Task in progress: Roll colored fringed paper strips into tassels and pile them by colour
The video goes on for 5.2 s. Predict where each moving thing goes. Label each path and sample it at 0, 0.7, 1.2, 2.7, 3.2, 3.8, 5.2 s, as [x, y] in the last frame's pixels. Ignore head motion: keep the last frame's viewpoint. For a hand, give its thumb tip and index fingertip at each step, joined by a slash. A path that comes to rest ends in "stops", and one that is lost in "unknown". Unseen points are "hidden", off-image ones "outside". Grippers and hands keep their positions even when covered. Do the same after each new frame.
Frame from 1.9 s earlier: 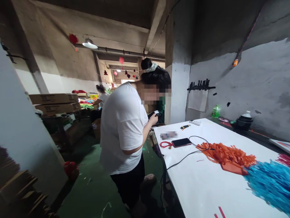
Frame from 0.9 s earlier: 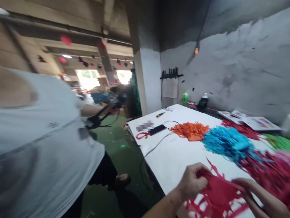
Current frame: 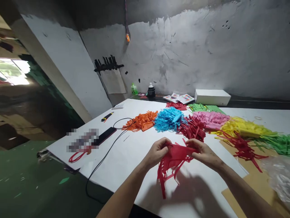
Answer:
red fringed paper strip: [176, 157] [196, 160] [187, 163] [179, 169] [178, 168] [178, 166] [174, 169]
left hand: [173, 148]/[172, 148] [180, 145]/[175, 147] [175, 163]/[180, 153] [171, 175]/[173, 180] [170, 171]/[172, 176] [167, 168]/[171, 170] [163, 167]/[166, 168]
right hand: [189, 154]/[185, 144] [222, 166]/[210, 151] [209, 172]/[198, 162] [194, 178]/[184, 164] [195, 175]/[190, 174] [190, 164]/[183, 154] [185, 163]/[180, 165]

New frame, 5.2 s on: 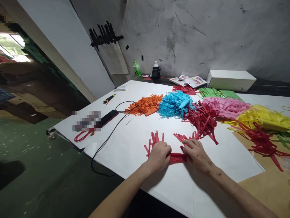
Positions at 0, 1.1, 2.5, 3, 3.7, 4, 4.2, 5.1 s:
red fringed paper strip: [177, 157] [182, 159] [183, 167] [179, 168] [180, 168] [178, 166] [178, 165] [178, 167]
left hand: [166, 155]/[169, 155] [165, 160]/[173, 160] [166, 166]/[172, 169] [169, 167]/[172, 170] [171, 170]/[171, 174] [167, 161]/[171, 162] [167, 161]/[171, 158] [167, 163]/[169, 164]
right hand: [189, 152]/[184, 153] [202, 158]/[200, 158] [201, 165]/[198, 172] [191, 168]/[183, 165] [195, 170]/[187, 169] [193, 164]/[188, 162] [190, 159]/[189, 163] [186, 156]/[190, 162]

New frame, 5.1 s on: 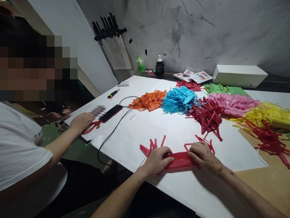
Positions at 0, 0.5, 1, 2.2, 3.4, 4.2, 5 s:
left hand: [170, 157]/[172, 158] [165, 158]/[169, 161] [165, 159]/[166, 165] [168, 159]/[169, 164] [169, 162]/[169, 164] [168, 169]/[170, 174] [172, 164]/[173, 167]
right hand: [189, 151]/[192, 157] [194, 156]/[192, 160] [197, 158]/[192, 164] [195, 158]/[195, 162] [194, 158]/[190, 163] [195, 165]/[194, 171] [193, 160]/[190, 166]

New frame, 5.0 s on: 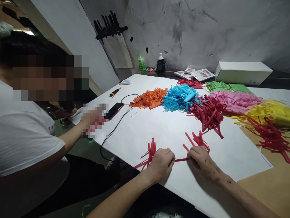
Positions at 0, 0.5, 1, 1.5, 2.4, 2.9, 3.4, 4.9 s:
red fringed paper strip: [180, 160] [182, 162] [179, 161] [180, 158] [199, 171] [249, 179] outside [250, 190]
left hand: [172, 159]/[173, 163] [172, 166]/[173, 171] [175, 161]/[174, 164] [172, 156]/[176, 157] [209, 147]/[202, 147] [258, 161]/[242, 158] outside outside
right hand: [193, 157]/[190, 162] [195, 164]/[193, 170] [188, 159]/[187, 163] [184, 162]/[186, 163] [212, 148]/[210, 139] [277, 165]/[267, 162] outside [242, 181]/[234, 176]

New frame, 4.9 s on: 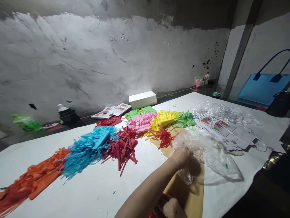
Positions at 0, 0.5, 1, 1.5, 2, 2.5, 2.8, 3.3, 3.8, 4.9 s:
red fringed paper strip: [156, 213] outside outside outside outside outside outside outside outside outside
left hand: [187, 158]/[190, 159] [189, 152]/[190, 150] [164, 157]/[161, 162] [80, 207]/[89, 212] [83, 214]/[92, 214] [88, 210]/[93, 215] [90, 210]/[95, 216] [91, 212]/[96, 211] [90, 208]/[96, 211] [103, 211]/outside

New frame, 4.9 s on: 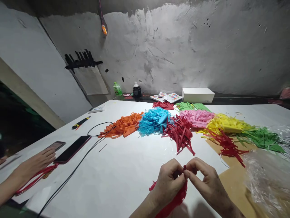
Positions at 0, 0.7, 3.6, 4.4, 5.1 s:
red fringed paper strip: [176, 195] [179, 191] [237, 146] hidden hidden
pink fringed paper strip: hidden hidden [204, 90] [160, 164] [149, 155]
bunch of red paper tassels: [228, 147] [228, 147] [228, 147] [229, 146] [224, 136]
left hand: [183, 174]/[181, 178] [179, 170]/[182, 173] [178, 158]/[177, 162] [157, 160]/[156, 163] [149, 153]/[147, 153]
right hand: [186, 169]/[187, 174] [196, 170]/[195, 175] [213, 93]/[213, 96] [232, 141]/[235, 140] [228, 122]/[227, 125]

